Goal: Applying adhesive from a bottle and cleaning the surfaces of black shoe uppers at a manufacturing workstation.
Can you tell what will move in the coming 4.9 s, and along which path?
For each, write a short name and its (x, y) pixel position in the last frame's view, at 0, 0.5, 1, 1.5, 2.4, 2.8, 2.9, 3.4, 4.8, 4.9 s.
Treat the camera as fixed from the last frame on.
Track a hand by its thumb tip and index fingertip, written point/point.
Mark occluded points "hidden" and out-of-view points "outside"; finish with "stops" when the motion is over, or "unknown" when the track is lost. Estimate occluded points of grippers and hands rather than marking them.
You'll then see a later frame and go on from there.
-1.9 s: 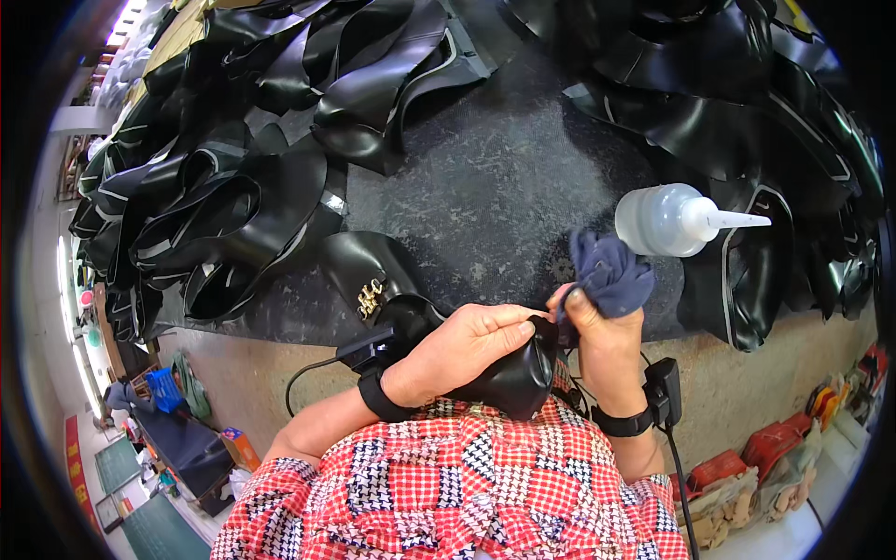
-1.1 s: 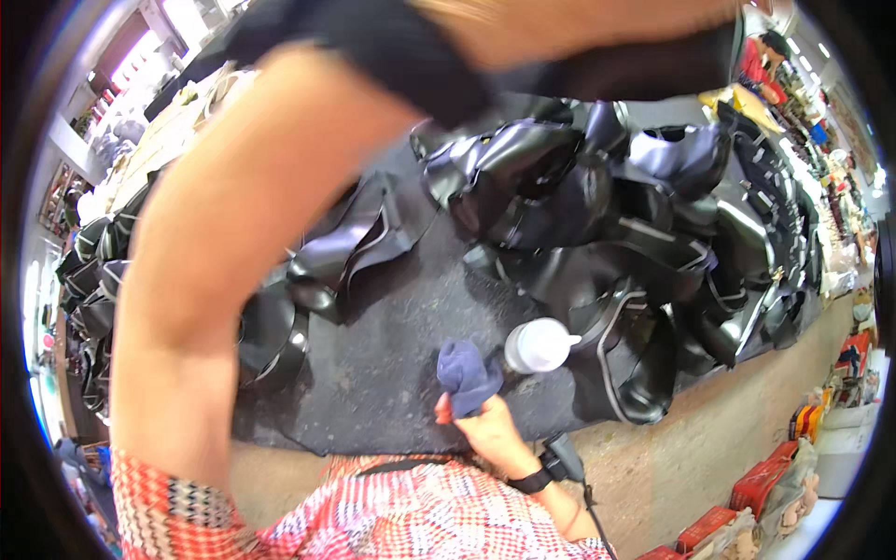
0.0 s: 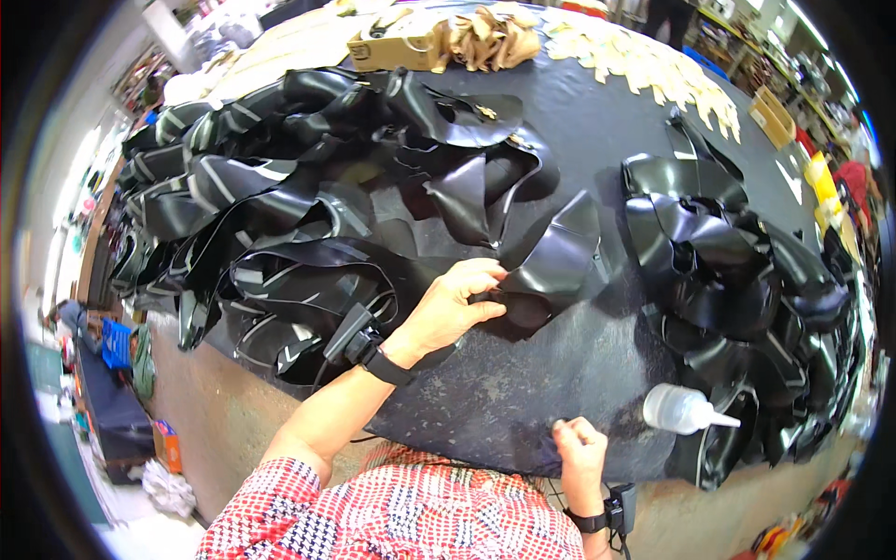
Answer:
translucent squeeze bottle with nozzle: (679, 409) (679, 409) (673, 409) (680, 401) (654, 483) (656, 481) (657, 481) (669, 455) (681, 421) (681, 421)
dark blue cloth: (546, 448) (646, 462) (654, 445) (672, 426) (656, 518) (660, 519) (662, 519) (679, 471) (629, 468) (614, 465)
black shoe upper with gray tape: (549, 269) (565, 371) (575, 382) (584, 395) (573, 391) (571, 389) (571, 389) (579, 385) (554, 407) (551, 407)
left hand: (498, 309)/(498, 271) (602, 402)/(609, 397) (623, 412)/(625, 397) (640, 423)/(647, 407) (639, 427)/(643, 415) (636, 427)/(639, 413) (635, 426)/(639, 413) (641, 414)/(646, 412) (596, 463)/(604, 454) (593, 463)/(602, 455)
right hand: (558, 430)/(567, 445) (651, 445)/(705, 429) (640, 433)/(689, 413) (647, 416)/(682, 390) (643, 505)/(658, 470) (648, 504)/(659, 472) (649, 503)/(660, 471) (652, 475)/(676, 438) (610, 478)/(628, 468) (596, 478)/(610, 469)

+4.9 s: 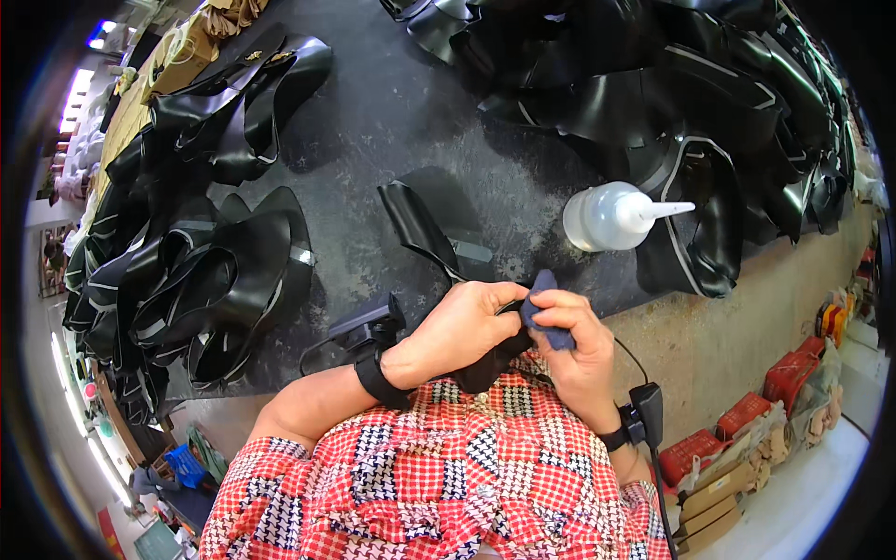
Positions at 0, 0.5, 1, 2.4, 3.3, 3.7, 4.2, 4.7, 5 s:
dark blue cloth: (547, 312) (545, 312) (541, 327) (552, 320) (547, 322) (545, 312) (538, 327) (599, 333) (616, 272)
left hand: (522, 318)/(537, 302) (516, 326)/(526, 313) (521, 324)/(541, 313) (519, 314)/(537, 292) (517, 325)/(535, 296) (518, 347)/(536, 320) (513, 338)/(530, 310) (511, 312)/(532, 296) (515, 303)/(527, 282)
right hand: (534, 336)/(541, 320) (530, 303)/(532, 294) (521, 326)/(528, 310) (535, 314)/(544, 296) (523, 320)/(536, 308) (536, 297)/(544, 294) (520, 317)/(533, 307) (603, 294)/(602, 305) (589, 265)/(631, 208)

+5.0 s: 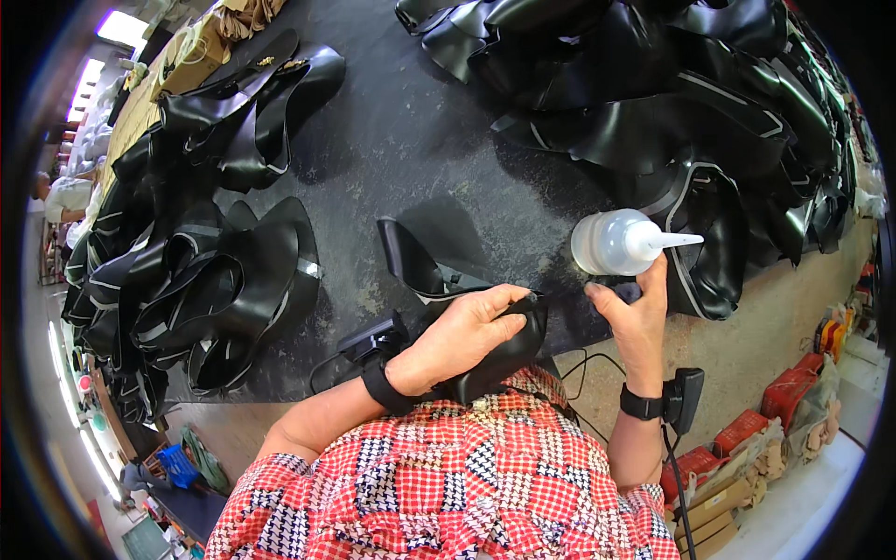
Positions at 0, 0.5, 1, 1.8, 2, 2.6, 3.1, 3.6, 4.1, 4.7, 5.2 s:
translucent squeeze bottle with nozzle: (619, 242) (610, 221) (609, 341) (615, 346) (614, 344) (610, 231) stops
dark blue cloth: (622, 294) (627, 258) (640, 296) (657, 360) (653, 357) (635, 264) (569, 316) (537, 314) (527, 331) (542, 328) (544, 305)
black shoe upper with gray tape: (459, 290) (466, 276) (472, 262) (468, 259) (468, 258) (457, 269) (459, 281) (442, 291) stops
left hand: (522, 323)/(534, 302) (535, 299)/(542, 278) (559, 267)/(568, 249) (559, 264)/(568, 247) (558, 263)/(567, 248) (527, 284)/(537, 274) (528, 322)/(543, 301) (508, 339)/(524, 320) (502, 346)/(522, 328) (509, 338)/(529, 319) (509, 339)/(524, 309)
right hand: (595, 287)/(638, 232) (587, 251)/(618, 208) (614, 379)/(608, 330) (627, 384)/(618, 346) (625, 379)/(618, 340) (595, 265)/(622, 212) (551, 326)/(570, 282) (522, 311)/(529, 305) (507, 330)/(515, 316) (532, 316)/(534, 299) (532, 291)/(535, 289)

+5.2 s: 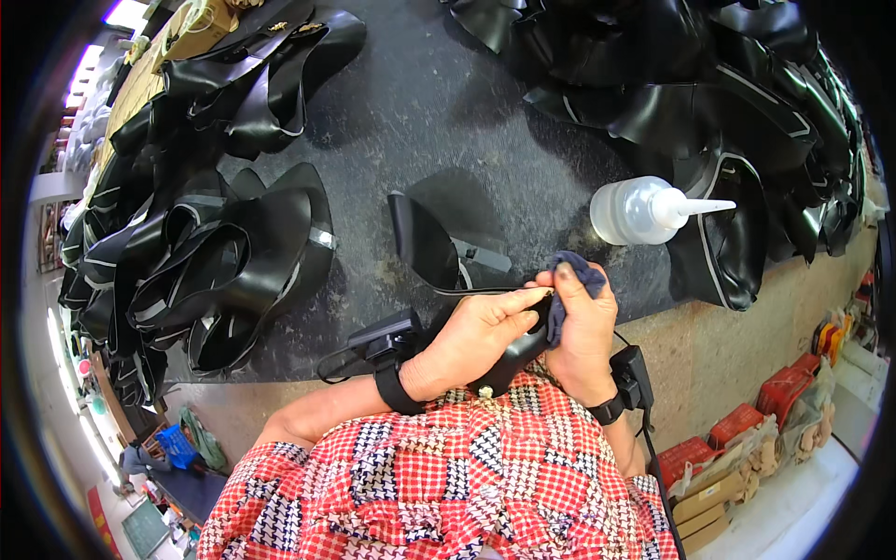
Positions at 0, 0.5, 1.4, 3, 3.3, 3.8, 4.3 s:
dark blue cloth: (571, 284) (567, 279) (590, 282) (554, 280) (575, 273) (552, 280) (560, 324)
black shoe upper with gray tape: (469, 270) (469, 269) (475, 270) (470, 270) (470, 266) (471, 267) (448, 291)
left hand: (535, 318)/(550, 288) (534, 323)/(546, 290) (548, 292)/(563, 271) (531, 317)/(545, 295) (534, 309)/(549, 281) (528, 328)/(538, 320) (498, 342)/(519, 311)
right hand: (561, 269)/(563, 267) (554, 269)/(558, 262) (579, 272)/(581, 258) (536, 268)/(542, 262) (562, 254)/(565, 243) (536, 272)/(539, 264) (559, 306)/(559, 285)

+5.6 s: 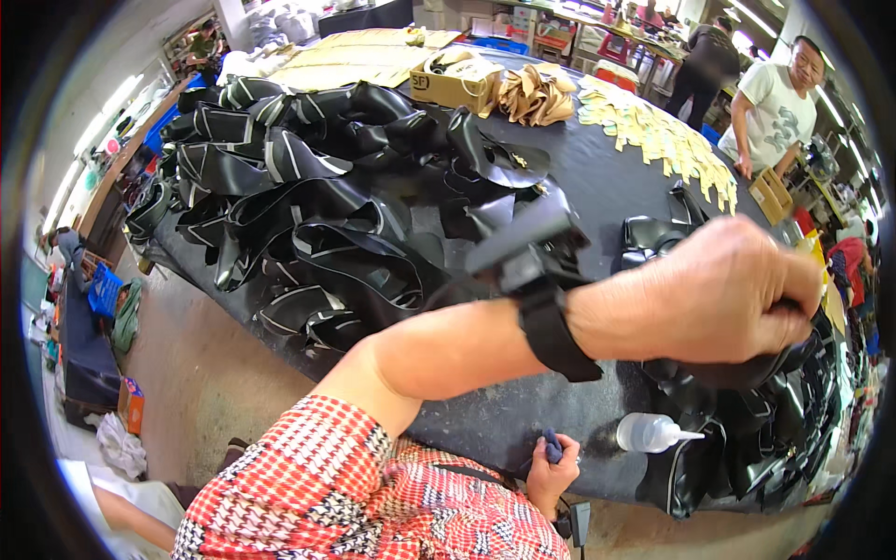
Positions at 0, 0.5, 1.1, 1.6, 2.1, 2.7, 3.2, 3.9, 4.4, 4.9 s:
dark blue cloth: (552, 447) (548, 449) (553, 433) (522, 307) (574, 292) (571, 378) hidden hidden hidden hidden
black shoe upper with gray tape: (728, 367) (577, 273) (577, 273) (590, 288) (553, 245) (597, 289) stops
black shoe upper with gold ornament: (497, 151) (497, 151) (478, 150) (450, 124) (376, 136) (467, 285) (486, 335) (507, 340) (515, 348) (545, 365)
left hand: (792, 336)/(792, 319) (523, 123)/(523, 106) (454, 119)/(449, 114) (403, 67)/(421, 53) (317, 83)/(340, 53) (430, 251)/(459, 221) (472, 309)/(495, 291) (472, 322)/(497, 299) (491, 329)/(514, 301) (527, 362)/(557, 333)
right hand: (543, 441)/(554, 440) (538, 444)/(553, 443) (539, 423)/(551, 422) (513, 311)/(546, 292) (558, 293)/(570, 275) (567, 362)/(576, 355) unknown

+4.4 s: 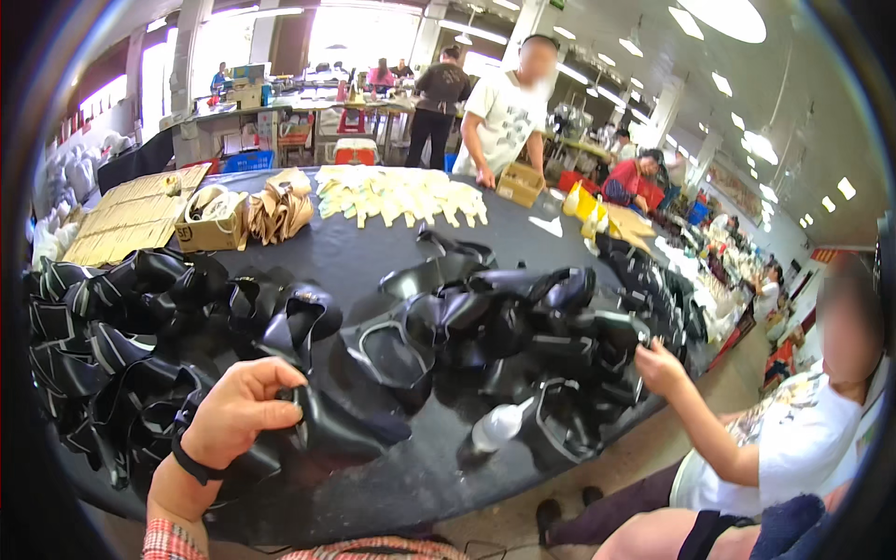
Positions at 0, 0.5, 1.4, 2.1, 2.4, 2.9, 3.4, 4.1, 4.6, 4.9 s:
translucent squeeze bottle with nozzle: (498, 427) (498, 427) (497, 426) (492, 432) (453, 484) (431, 515) (417, 516) (411, 515) (447, 464) (471, 431)
dark blue cloth: (792, 526) (722, 424) hidden (512, 451) (485, 494) (479, 514) (469, 513) (467, 508) (489, 465) (497, 448)
black shoe upper with gold ornament: (336, 427) (375, 426) (369, 439) (371, 431) (364, 434) (356, 439) (350, 436) (351, 436) (354, 444) (355, 444)
left hand: (300, 416)/(305, 393) (347, 430)/(354, 401) (417, 462)/(417, 451) (416, 428)/(418, 413) (412, 440)/(415, 428) (397, 451)/(404, 442) (386, 449)/(394, 440) (381, 447)/(391, 438) (349, 451)/(357, 449) (343, 449)/(353, 447)
right hand: (635, 356)/(672, 310) (664, 373)/(674, 362) (485, 452)/(516, 411) (486, 450)/(502, 427) (458, 509)/(458, 476) (453, 538)/(444, 510) (448, 538)/(437, 516) (448, 532)/(426, 518) (454, 490)/(462, 458) (473, 453)/(490, 424)

